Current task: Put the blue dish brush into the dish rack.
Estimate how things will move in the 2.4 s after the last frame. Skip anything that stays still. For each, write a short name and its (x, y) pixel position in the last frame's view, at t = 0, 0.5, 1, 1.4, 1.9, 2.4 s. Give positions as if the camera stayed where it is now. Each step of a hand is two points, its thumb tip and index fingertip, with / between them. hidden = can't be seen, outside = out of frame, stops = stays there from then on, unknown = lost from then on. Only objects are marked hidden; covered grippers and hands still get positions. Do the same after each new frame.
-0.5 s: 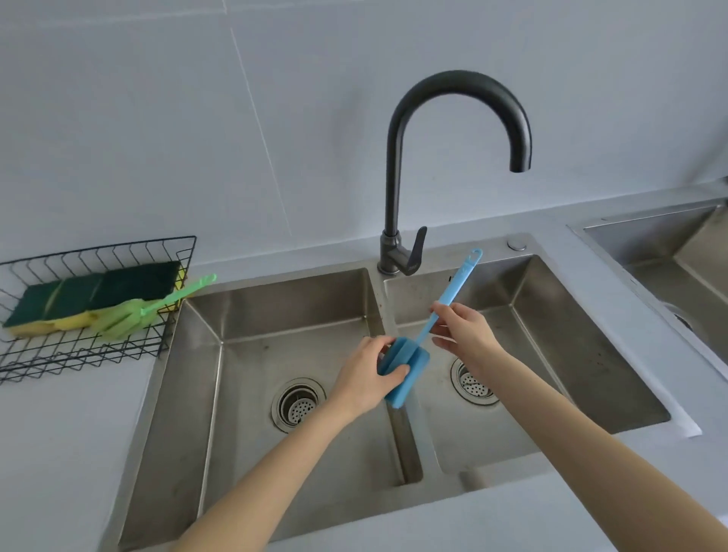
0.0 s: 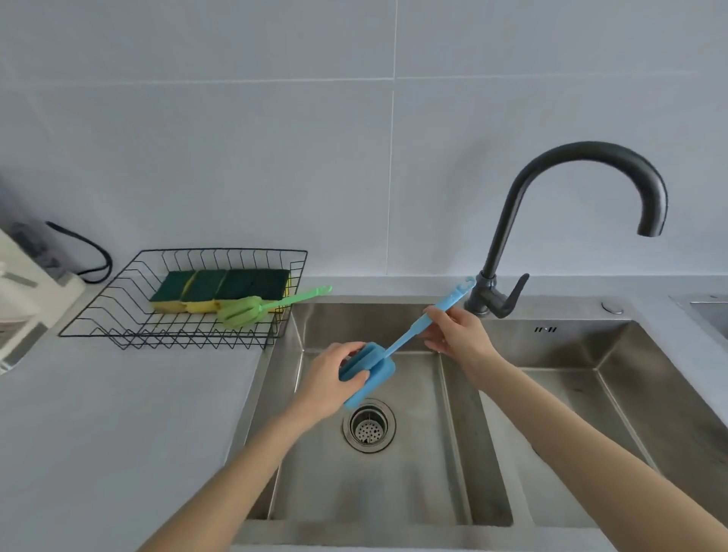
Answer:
blue dish brush: (398, 344) (284, 298) (257, 288) (268, 302) (274, 318) (274, 319)
left hand: (370, 367)/(367, 337) (245, 318)/(247, 293) (221, 302)/(225, 279) (230, 315)/(237, 294) (236, 328)/(244, 314) (236, 330)/(245, 313)
right hand: (427, 307)/(422, 309) (329, 265)/(325, 264) (305, 260)/(302, 258) (312, 280)/(310, 280) (311, 299)/(315, 301) (310, 303)/(315, 303)

